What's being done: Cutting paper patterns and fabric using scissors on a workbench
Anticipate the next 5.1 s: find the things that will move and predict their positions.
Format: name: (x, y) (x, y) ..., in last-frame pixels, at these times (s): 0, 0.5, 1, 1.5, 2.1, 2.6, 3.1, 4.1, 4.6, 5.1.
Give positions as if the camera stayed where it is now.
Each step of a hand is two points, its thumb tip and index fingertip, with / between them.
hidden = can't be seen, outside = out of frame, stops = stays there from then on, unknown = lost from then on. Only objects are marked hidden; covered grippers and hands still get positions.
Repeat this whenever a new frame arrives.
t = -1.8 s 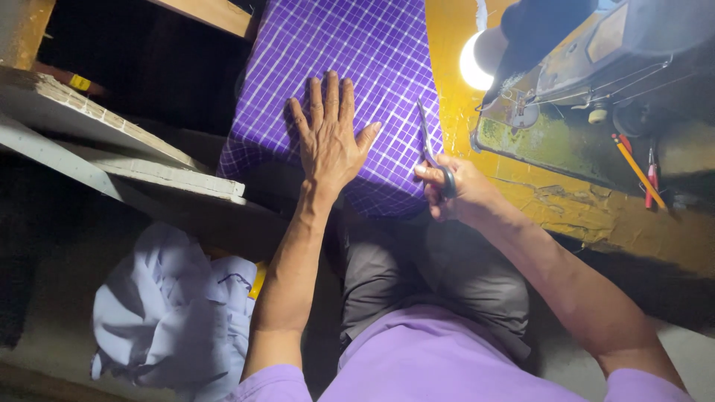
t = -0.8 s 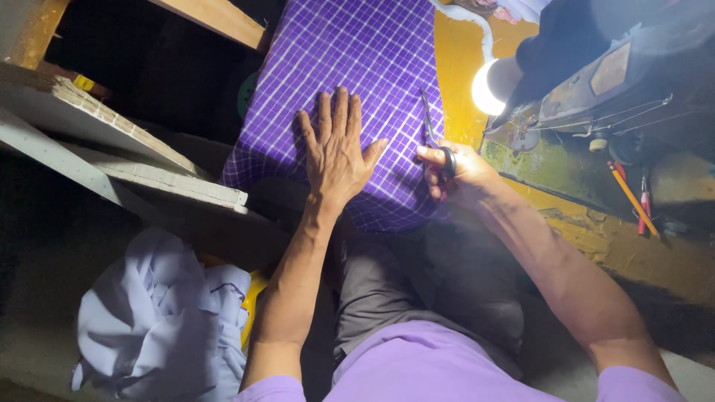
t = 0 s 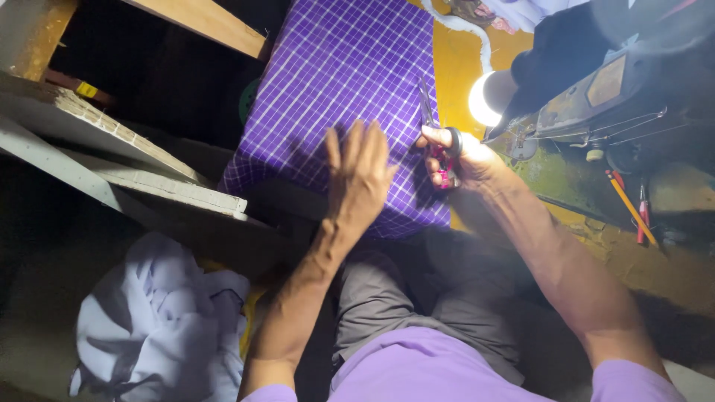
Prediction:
scissors with black and pink handles: (433, 130) (431, 115) (428, 102) (424, 87) (424, 70) (423, 55) (433, 56) (523, 294) (519, 303) (520, 315)
purple checked fabric: (344, 112) (344, 112) (344, 112) (344, 112) (344, 112) (344, 112) (344, 112) (343, 115) (392, 131) (419, 164)
left hand: (398, 165)/(385, 132) (438, 216)/(444, 185) (437, 216)/(443, 186) (437, 216)/(443, 186) (436, 216)/(444, 187) (437, 216)/(443, 186) (440, 214)/(441, 187) (396, 70)/(399, 66) (432, 41)/(439, 49) (446, 138)/(433, 113)
right hand: (424, 130)/(421, 144) (419, 121)/(419, 132) (418, 101)/(416, 116) (410, 89)/(412, 103) (411, 74)/(413, 87) (408, 56)/(411, 71) (417, 62)/(425, 75) (503, 329)/(505, 304) (499, 338)/(501, 311) (502, 349)/(504, 320)

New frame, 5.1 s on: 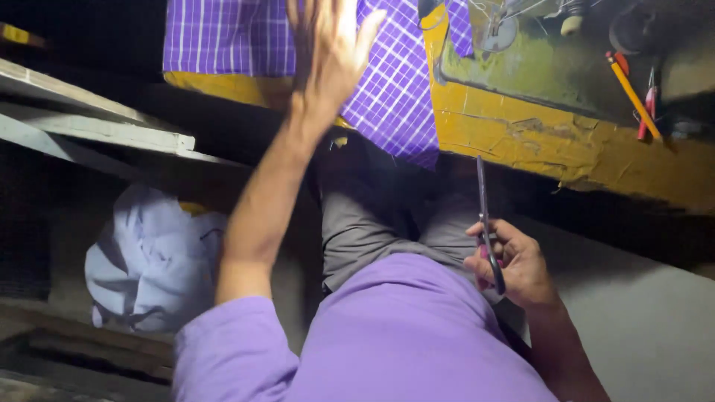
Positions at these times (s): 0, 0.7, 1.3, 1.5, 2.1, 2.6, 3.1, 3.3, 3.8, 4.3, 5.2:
scissors with black and pink handles: (486, 227) (458, 253) (448, 238) (447, 243) (451, 235) (448, 232) stops
purple checked fabric: (352, 61) (351, 79) (353, 86) (354, 88) (359, 88) (358, 91) (358, 93) (357, 94) (353, 97) (352, 104) (338, 114)
left hand: (379, 22)/outside (420, 164)/(417, 171) (423, 170)/(419, 177) (422, 170)/(418, 176) (429, 170)/(425, 178) (428, 174)/(425, 182) (430, 176)/(426, 183) (429, 177)/(424, 185) (430, 187)/(424, 195) (433, 188)/(426, 197) (428, 193)/(426, 194)
right hand: (465, 261)/(470, 233) (446, 291)/(445, 266) (431, 269)/(432, 247) (431, 272)/(431, 250) (432, 266)/(435, 239) (433, 263)/(436, 240) (432, 262)/(435, 241) (430, 266)/(434, 245) (429, 262)/(433, 241) (430, 263)/(434, 239) (429, 268)/(432, 247)

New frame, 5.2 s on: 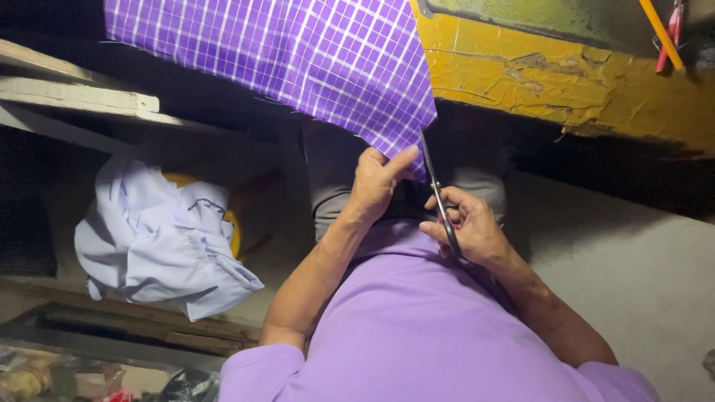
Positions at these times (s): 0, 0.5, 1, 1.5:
scissors with black and pink handles: (437, 192) (433, 185) (430, 181) (425, 172)
purple checked fabric: (313, 61) (307, 62) (303, 66) (297, 65)
left hand: (419, 149)/(417, 151) (418, 160)/(405, 157) (416, 168)/(406, 168) (412, 175)/(388, 194)
right hand: (422, 230)/(425, 208) (419, 225)/(423, 202) (414, 220)/(419, 199) (409, 212)/(416, 194)

